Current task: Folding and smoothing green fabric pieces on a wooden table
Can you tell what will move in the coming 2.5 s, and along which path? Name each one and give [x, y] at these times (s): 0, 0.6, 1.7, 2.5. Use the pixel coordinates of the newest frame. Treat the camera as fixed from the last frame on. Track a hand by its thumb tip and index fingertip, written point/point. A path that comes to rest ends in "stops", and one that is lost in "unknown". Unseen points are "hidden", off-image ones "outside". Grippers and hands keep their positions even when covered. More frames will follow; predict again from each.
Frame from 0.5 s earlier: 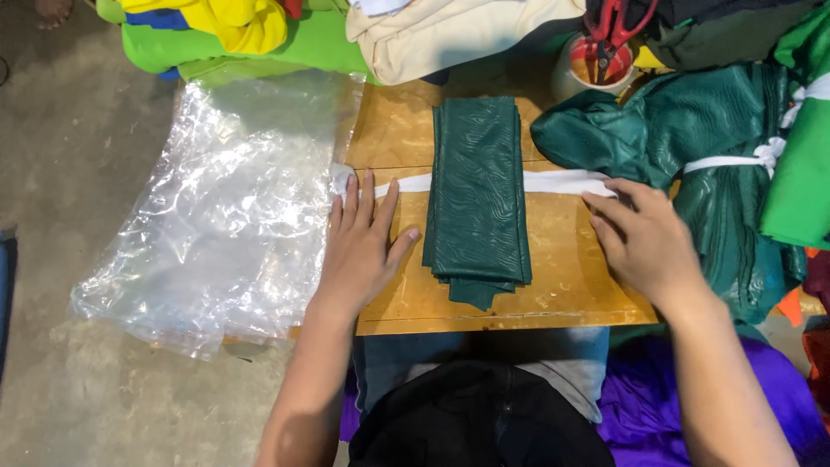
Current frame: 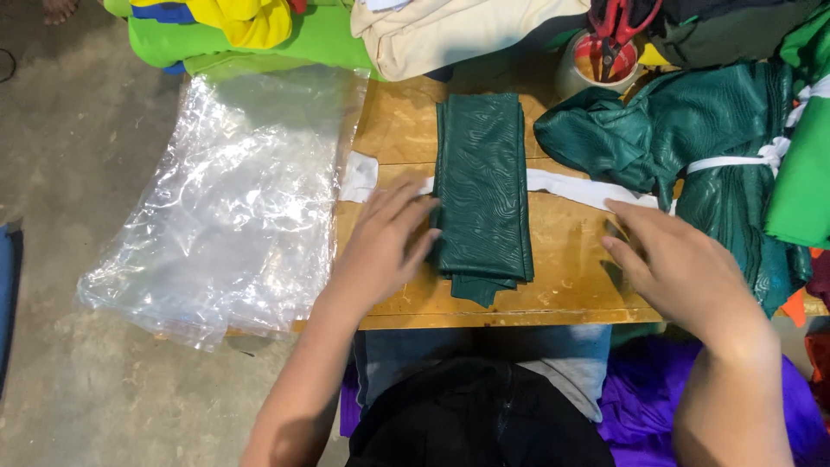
crumpled dark green fabric: [606, 135] [606, 135] [599, 140] [593, 111]
left hand: [435, 230]/[434, 204] [453, 270]/[460, 249] [555, 135]/[546, 144] [552, 57]/[556, 67]
right hand: [607, 237]/[612, 202] [504, 265]/[495, 233] [599, 74]/[609, 77] [599, 123]/[598, 121]

